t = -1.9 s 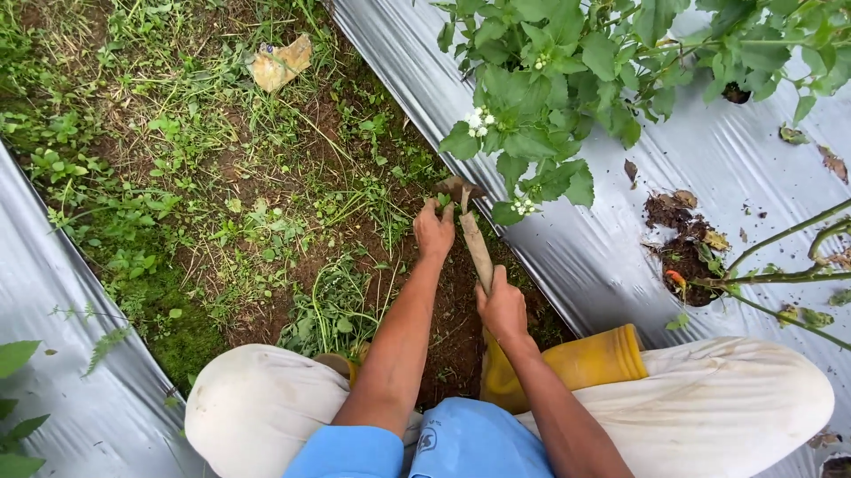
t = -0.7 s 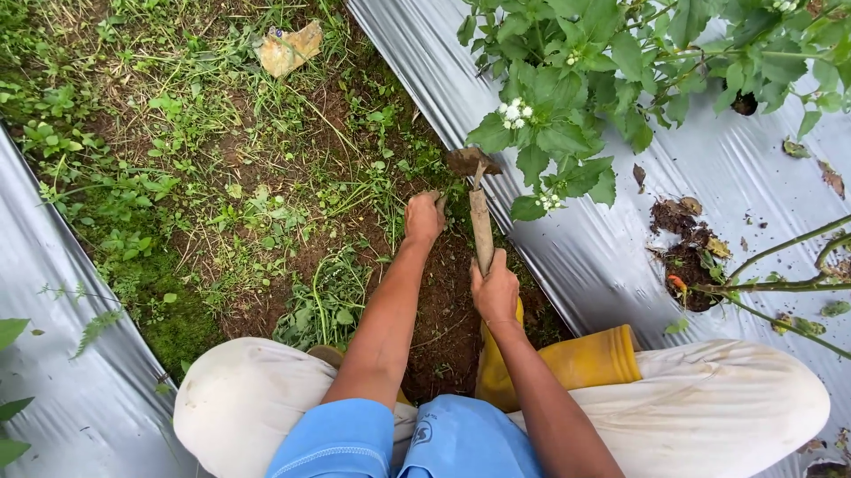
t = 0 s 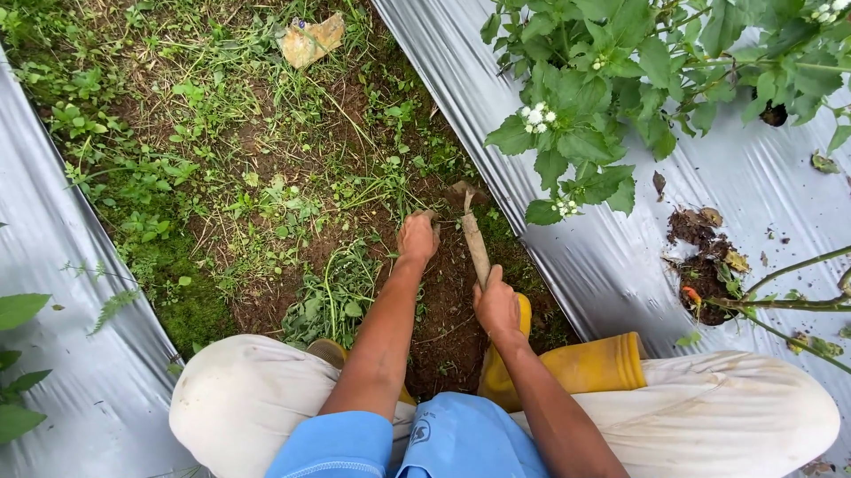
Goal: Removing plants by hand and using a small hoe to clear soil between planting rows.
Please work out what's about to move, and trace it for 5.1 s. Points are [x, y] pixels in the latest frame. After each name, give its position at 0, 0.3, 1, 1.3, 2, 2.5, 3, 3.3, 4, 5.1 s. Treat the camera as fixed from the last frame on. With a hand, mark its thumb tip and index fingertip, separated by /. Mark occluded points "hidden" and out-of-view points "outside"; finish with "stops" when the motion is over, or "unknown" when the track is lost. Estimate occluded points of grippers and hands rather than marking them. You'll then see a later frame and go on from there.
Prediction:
small hoe with wooden handle: [471, 227] [469, 221] [469, 230] [468, 220] [466, 251] [451, 206] [460, 214] [456, 221] [449, 192] [432, 240]
left hand: [438, 231]/[439, 224] [434, 232]/[434, 224] [421, 238]/[419, 232] [419, 242]/[423, 232] [402, 245]/[401, 216] [407, 257]/[404, 236] [409, 255]/[406, 252] [407, 246]/[399, 243] [412, 254]/[405, 257] [407, 261]/[390, 227]
right hand: [476, 287]/[493, 270] [475, 281]/[493, 265] [460, 291]/[482, 275] [449, 278]/[471, 269] [446, 306]/[451, 311] [435, 263]/[454, 256] [446, 270]/[457, 271] [437, 277]/[445, 279] [432, 247]/[438, 247] [419, 303]/[437, 288]

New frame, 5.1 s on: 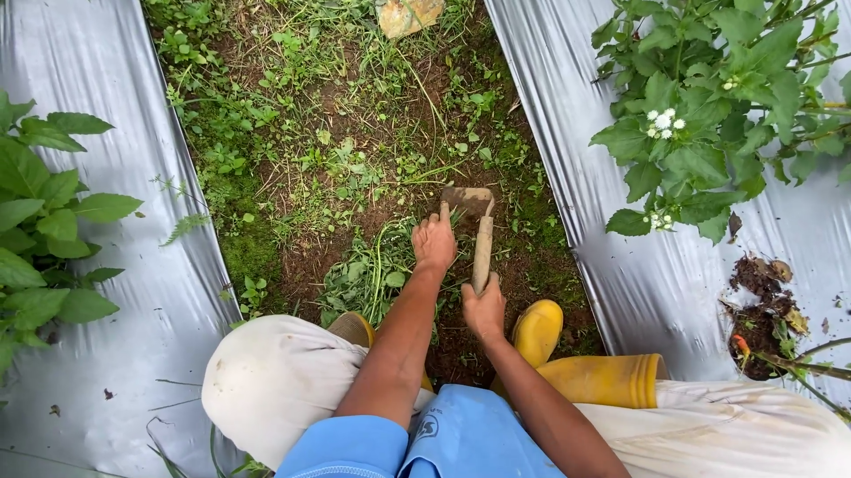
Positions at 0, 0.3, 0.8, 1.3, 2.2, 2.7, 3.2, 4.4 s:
small hoe with wooden handle: [485, 228] [512, 188] [485, 211] [487, 230] [488, 186] [484, 168] [467, 187] [466, 213]
left hand: [452, 245]/[443, 208] [449, 240]/[448, 237] [452, 235]/[438, 225] [438, 246]/[416, 228] [431, 223]/[430, 227] [431, 222]/[419, 205] [427, 216]/[422, 208] [385, 196]/[380, 202]
right hand: [461, 286]/[479, 276] [481, 239]/[493, 238] [468, 265]/[474, 267] [462, 288]/[473, 287] [463, 240]/[471, 240] [463, 220]/[470, 220] [457, 242]/[463, 244] [443, 268]/[452, 267]

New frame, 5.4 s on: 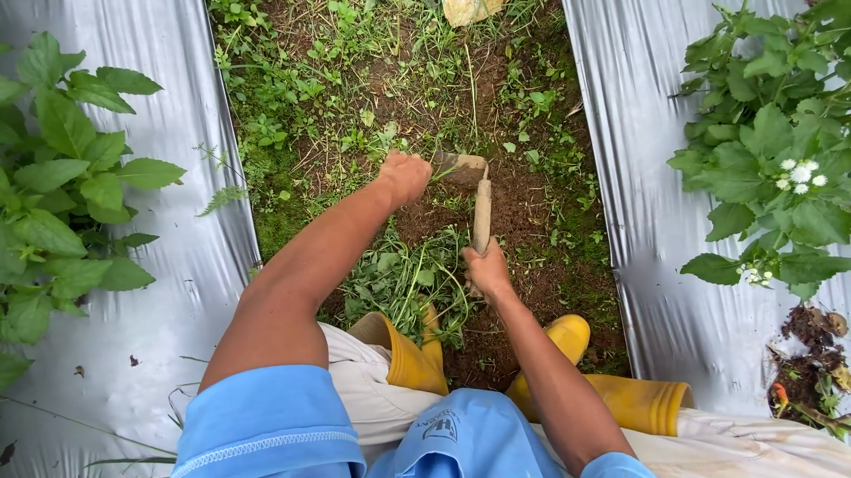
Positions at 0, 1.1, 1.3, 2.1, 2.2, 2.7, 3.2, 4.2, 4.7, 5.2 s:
small hoe with wooden handle: [484, 195] [471, 254] [517, 219] [496, 203] [478, 214] [478, 241] [457, 260] [499, 209] [479, 195] [476, 187]
left hand: [416, 183]/[416, 183] [415, 207]/[413, 203] [409, 200]/[402, 199] [406, 193]/[422, 191] [406, 192]/[421, 192] [411, 195]/[421, 196] [401, 184]/[399, 176] [391, 177]/[390, 169] [418, 152]/[411, 151] [402, 169]/[403, 168]
right hand: [467, 251]/[472, 252] [453, 318]/[465, 305] [480, 276]/[487, 277] [474, 259]/[478, 260] [469, 274]/[472, 273] [467, 303]/[473, 301] [459, 327]/[462, 320] [469, 265]/[474, 261] [459, 251]/[465, 251] [461, 245]/[467, 245]

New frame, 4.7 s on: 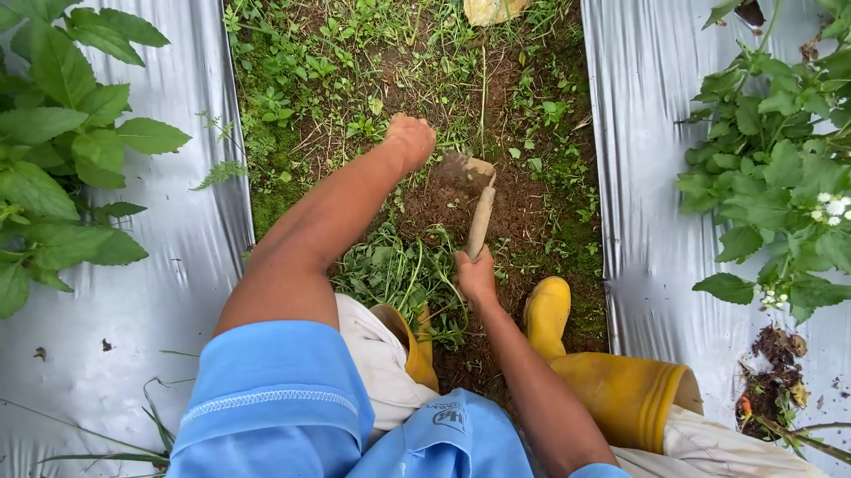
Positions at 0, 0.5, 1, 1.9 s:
small hoe with wooden handle: [485, 199] [481, 191] [503, 150] [518, 164]
left hand: [421, 148]/[413, 146] [405, 164]/[405, 163] [394, 178]/[389, 181] [386, 168]/[396, 180]
right hand: [459, 254]/[465, 254] [460, 248]/[466, 248] [475, 206]/[482, 207] [468, 204]/[477, 209]

